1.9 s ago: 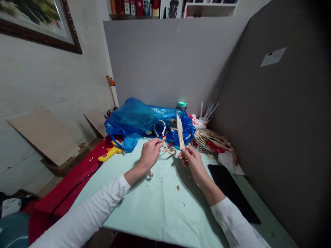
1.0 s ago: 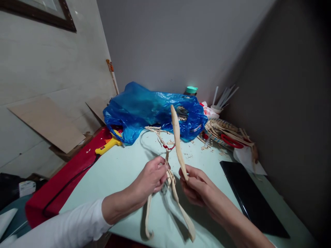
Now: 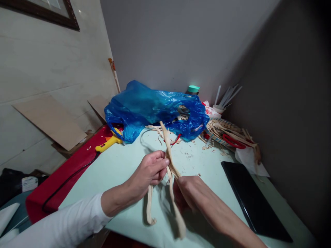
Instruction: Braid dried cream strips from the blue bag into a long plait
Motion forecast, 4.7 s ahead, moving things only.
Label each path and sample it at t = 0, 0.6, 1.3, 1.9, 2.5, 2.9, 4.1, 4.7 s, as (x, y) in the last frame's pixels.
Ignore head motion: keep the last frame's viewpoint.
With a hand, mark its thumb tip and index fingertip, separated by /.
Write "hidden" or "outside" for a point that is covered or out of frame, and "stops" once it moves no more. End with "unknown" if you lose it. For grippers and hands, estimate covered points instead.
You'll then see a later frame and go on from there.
cream husk plait with loose ends: (167, 160) (170, 163) (173, 166) (170, 167) (168, 163) (171, 162) (173, 158) (175, 159)
dried cream husk strip: (170, 155) (177, 161) (177, 162) (175, 165) (188, 154) hidden (212, 164) (212, 164)
left hand: (171, 160)/(168, 165) (176, 164)/(174, 169) (181, 168)/(177, 172) (179, 169)/(179, 168) (175, 168)/(171, 168) (177, 170)/(175, 169) (176, 163)/(181, 164) (178, 164)/(183, 162)
right hand: (178, 180)/(186, 206) (180, 164)/(179, 168) (178, 171)/(182, 176) (176, 170)/(179, 176) (198, 165)/(199, 171) unknown

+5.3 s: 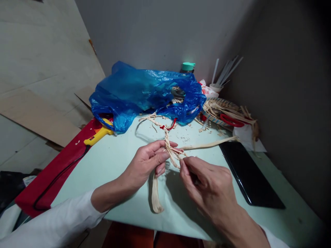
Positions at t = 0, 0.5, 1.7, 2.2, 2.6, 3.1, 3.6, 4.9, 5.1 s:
cream husk plait with loose ends: (168, 145) (164, 147) (168, 156) (165, 149) (160, 146) (164, 147) (167, 146) (160, 146) (162, 146)
left hand: (173, 151)/(178, 146) (170, 153)/(173, 152) (167, 161)/(169, 169) (168, 153)/(169, 158) (165, 147)/(165, 154) (162, 147)/(162, 150) (162, 154)/(163, 161) (163, 152)/(159, 162) (164, 150)/(161, 161)
right hand: (183, 167)/(187, 179) (179, 163)/(180, 162) (168, 170)/(167, 178) (163, 172)/(164, 168) (159, 151)/(159, 156) (162, 152)/(164, 164) (167, 149)/(162, 158) (172, 156)/(168, 157) (171, 155)/(171, 159)

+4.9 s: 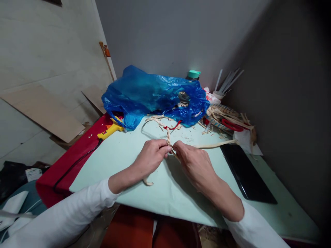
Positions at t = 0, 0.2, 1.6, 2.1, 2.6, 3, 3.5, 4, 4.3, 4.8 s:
cream husk plait with loose ends: (169, 143) (170, 143) (174, 141) (174, 143) (175, 143) (172, 142) (177, 139) (168, 143) (171, 142) (171, 141)
left hand: (171, 147)/(167, 156) (172, 146)/(168, 155) (174, 144)/(169, 142) (174, 146)/(173, 147) (171, 147)/(173, 152) (172, 158)/(176, 155) (172, 140)/(175, 139) (173, 146)/(167, 152) (172, 147)/(171, 152) (173, 145)/(171, 151)
right hand: (178, 152)/(175, 153) (178, 151)/(177, 155) (166, 150)/(169, 156) (174, 146)/(177, 153) (175, 146)/(180, 151) (173, 144)/(177, 151) (179, 139)/(181, 147) (175, 149)/(173, 152) (175, 148)/(177, 157) (173, 159)/(167, 155)

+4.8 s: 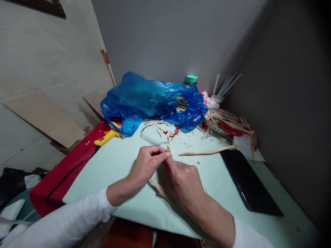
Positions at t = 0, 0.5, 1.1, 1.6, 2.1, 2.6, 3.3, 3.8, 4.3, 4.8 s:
cream husk plait with loose ends: (169, 148) (175, 149) (178, 148) (178, 149) (168, 157) (171, 157) (171, 155) (172, 153) (176, 151) (176, 152)
red tie cord: (174, 133) (174, 133) (174, 133) (174, 133) (174, 133) (177, 139) (168, 140) (172, 138) (176, 137) (177, 138)
left hand: (170, 153)/(169, 159) (174, 160)/(175, 166) (172, 161)/(169, 172) (174, 164)/(169, 174) (159, 120)/(158, 124) (171, 133)/(170, 133) (167, 140)/(168, 141) (171, 137)/(172, 136) (175, 139)/(175, 138) (176, 139)/(175, 136)
right hand: (170, 167)/(164, 163) (172, 152)/(177, 159) (175, 150)/(178, 160) (174, 152)/(178, 161) (169, 166)/(178, 176) (181, 130)/(181, 135) (171, 142)/(168, 141) (172, 141)/(171, 143) (175, 137)/(176, 138) (175, 140)/(172, 142)

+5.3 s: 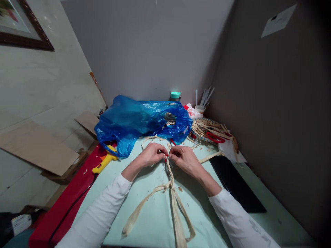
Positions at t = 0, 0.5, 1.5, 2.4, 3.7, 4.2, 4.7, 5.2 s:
cream husk plait with loose ends: (169, 169) (170, 169) (171, 167) (169, 163) (163, 160) (165, 158) (169, 148) (170, 148)
red tie cord: (167, 157) (167, 157) (168, 150) (171, 151) (169, 149) (169, 149) (171, 150) (172, 150)
left hand: (165, 156)/(168, 157) (167, 155)/(168, 158) (173, 156)/(170, 152) (171, 151)/(170, 155) (168, 147)/(166, 147) (170, 147)/(168, 149) (171, 148)/(170, 147) (172, 151)/(171, 148)
right hand: (171, 155)/(171, 160) (171, 152)/(171, 155) (170, 150)/(171, 152) (172, 149)/(173, 150) (171, 148)/(170, 150) (172, 148)/(172, 151) stops

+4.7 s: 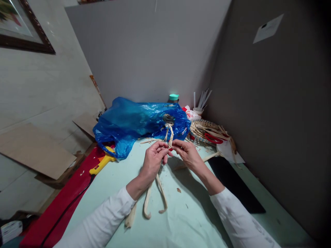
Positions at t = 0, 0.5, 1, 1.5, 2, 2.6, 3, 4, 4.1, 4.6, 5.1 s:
red tie cord: (170, 149) (171, 151) (166, 151) (168, 155) (173, 149) (170, 147) (170, 146) hidden hidden (176, 153) hidden
left hand: (170, 148)/(169, 147) (171, 151)/(170, 148) (165, 148)/(164, 149) (167, 152)/(166, 153) (169, 153)/(167, 152) (162, 157)/(166, 153) (163, 157)/(169, 146) (176, 139)/(174, 137) (175, 140)/(175, 140) (176, 151)/(174, 152) (172, 148)/(171, 146)
right hand: (171, 146)/(170, 151) (173, 147)/(172, 150) (170, 150)/(171, 155) (171, 159)/(172, 166) (171, 154)/(172, 159) (165, 154)/(165, 159) (169, 153)/(166, 155) (168, 150)/(170, 156) (170, 148)/(171, 154) (176, 142)/(178, 149) (167, 150)/(168, 159)

